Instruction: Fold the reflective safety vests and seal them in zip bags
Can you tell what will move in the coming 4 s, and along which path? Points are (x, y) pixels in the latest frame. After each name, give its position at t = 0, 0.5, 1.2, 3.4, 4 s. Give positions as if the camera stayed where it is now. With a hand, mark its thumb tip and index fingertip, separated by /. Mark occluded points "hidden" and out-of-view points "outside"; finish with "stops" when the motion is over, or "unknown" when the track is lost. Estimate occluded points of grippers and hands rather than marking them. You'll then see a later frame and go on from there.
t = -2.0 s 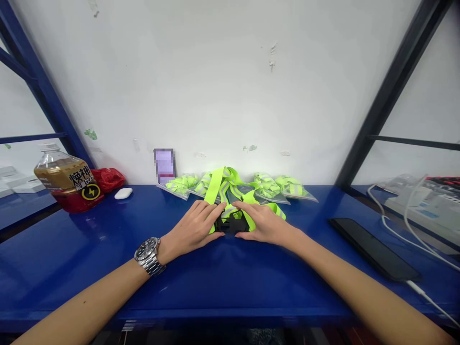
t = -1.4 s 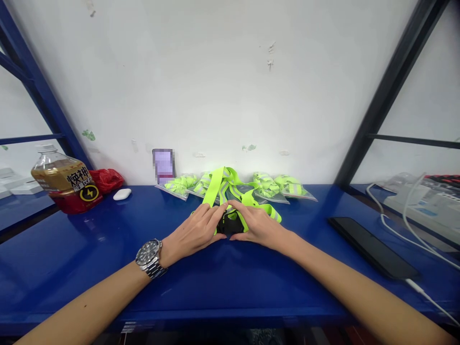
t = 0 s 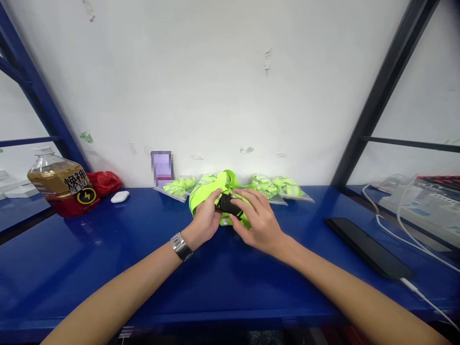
neon yellow reflective strap vest: (221, 198) (227, 198) (234, 199) (233, 204) (236, 211)
left hand: (223, 189)/(222, 189) (218, 185)/(218, 185) (222, 204)/(223, 199) (238, 239)/(245, 234) (239, 234)/(248, 229)

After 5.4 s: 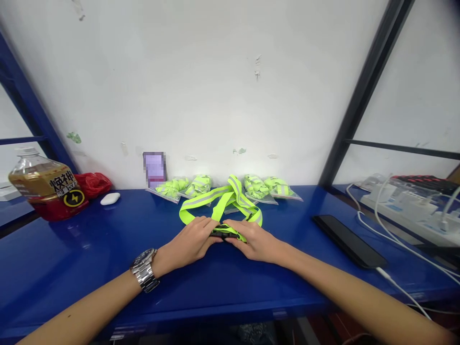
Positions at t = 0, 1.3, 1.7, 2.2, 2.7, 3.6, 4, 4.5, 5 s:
neon yellow reflective strap vest: (223, 211) (226, 220) (227, 217) (228, 216) (229, 218) (230, 221) (230, 219) (227, 223) (226, 234)
left hand: (218, 237)/(220, 234) (219, 226)/(220, 227) (202, 230)/(198, 214) (215, 204)/(226, 211) unknown
right hand: (229, 241)/(221, 233) (224, 253)/(225, 229) (228, 236)/(227, 225) (225, 242)/(224, 226) (226, 245)/(229, 234) (241, 249)/(234, 216) (247, 233)/(239, 226) (243, 236)/(222, 230) (232, 231)/(232, 228)

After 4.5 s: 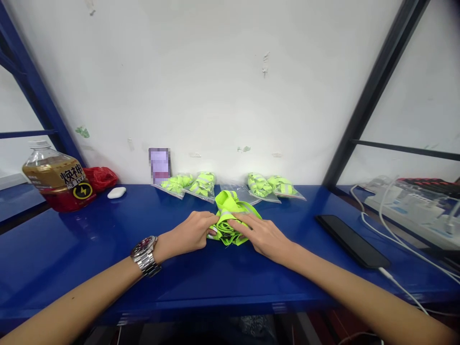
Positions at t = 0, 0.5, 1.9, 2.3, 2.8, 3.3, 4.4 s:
neon yellow reflective strap vest: (231, 218) (230, 229) (233, 225) (233, 222) (232, 220) (225, 224) (227, 221)
left hand: (208, 228)/(215, 233) (220, 225)/(213, 227) (226, 250)/(225, 234) (227, 237)/(223, 228) (228, 227)/(220, 231) (222, 214)/(211, 220) (231, 239)/(222, 218)
right hand: (247, 231)/(227, 224) (237, 226)/(236, 224) (233, 246)/(240, 233) (239, 240)/(238, 226) (236, 226)/(235, 222) (226, 215)/(242, 221) (225, 242)/(222, 206)

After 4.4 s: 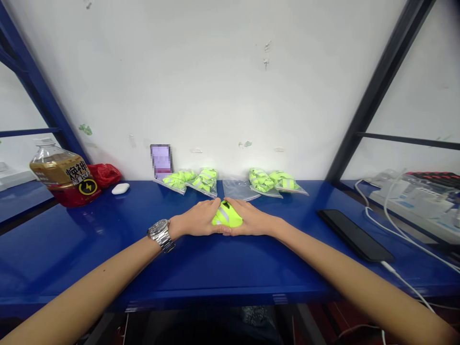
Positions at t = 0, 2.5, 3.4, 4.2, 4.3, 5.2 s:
neon yellow reflective strap vest: (227, 215) (229, 204) (232, 201) (236, 192) (236, 193) (227, 202)
left hand: (231, 232)/(222, 213) (244, 207)/(238, 192) (229, 215)/(225, 190) (237, 202)/(221, 179) (229, 192)/(220, 180) (228, 194)/(224, 190)
right hand: (225, 235)/(223, 200) (240, 191)/(235, 178) (218, 218)/(218, 196) (231, 195)/(233, 187) (231, 196)/(233, 188) (238, 196)/(229, 192)

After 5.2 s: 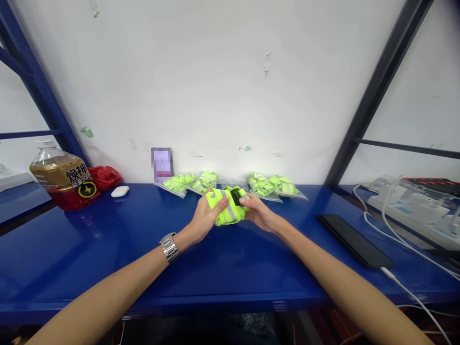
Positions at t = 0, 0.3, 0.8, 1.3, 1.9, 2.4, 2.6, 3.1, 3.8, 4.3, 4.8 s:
neon yellow reflective strap vest: (229, 206) (236, 217) (234, 216) (251, 192) (264, 181) (262, 182) (258, 185) (251, 192) (246, 199) (244, 204) (243, 206)
clear plastic zip bag: (239, 190) (239, 190) (239, 190) (232, 195) (241, 222) (191, 216) (201, 214) (202, 206) (199, 217) (197, 208) (196, 208)
left hand: (230, 199)/(226, 194) (239, 213)/(234, 203) (227, 197)/(225, 204) (235, 200)/(235, 202) (237, 236)/(237, 242) (214, 223)/(213, 223) (232, 214)/(222, 211) (221, 231)/(222, 189) (219, 238)/(223, 193) (230, 225)/(231, 182) (231, 226)/(233, 189)
right hand: (239, 201)/(230, 197) (235, 229)/(227, 211) (230, 221)/(228, 211) (248, 194)/(250, 186) (261, 182)/(264, 175) (259, 184)/(261, 177) (255, 187)/(257, 180) (249, 195)/(250, 186) (244, 201)/(243, 193) (245, 206)/(240, 199) (247, 210)/(236, 200)

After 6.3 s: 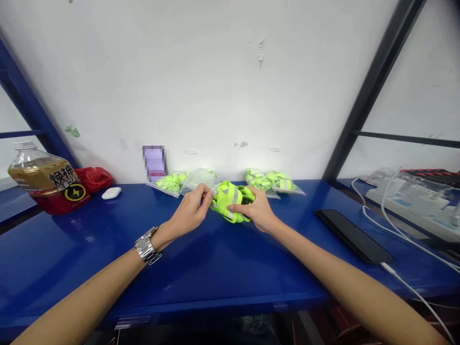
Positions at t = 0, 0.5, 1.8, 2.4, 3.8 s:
clear plastic zip bag: (200, 185) (204, 185) (200, 186) (198, 187) (202, 209)
left hand: (212, 195)/(211, 201) (214, 195)/(212, 198) (219, 197)/(220, 196) (220, 198)/(212, 208) (233, 221)/(230, 227)
right hand: (228, 208)/(235, 198) (228, 215)/(234, 205) (236, 200)/(236, 197) (233, 199)/(233, 197) (231, 201)/(240, 198)

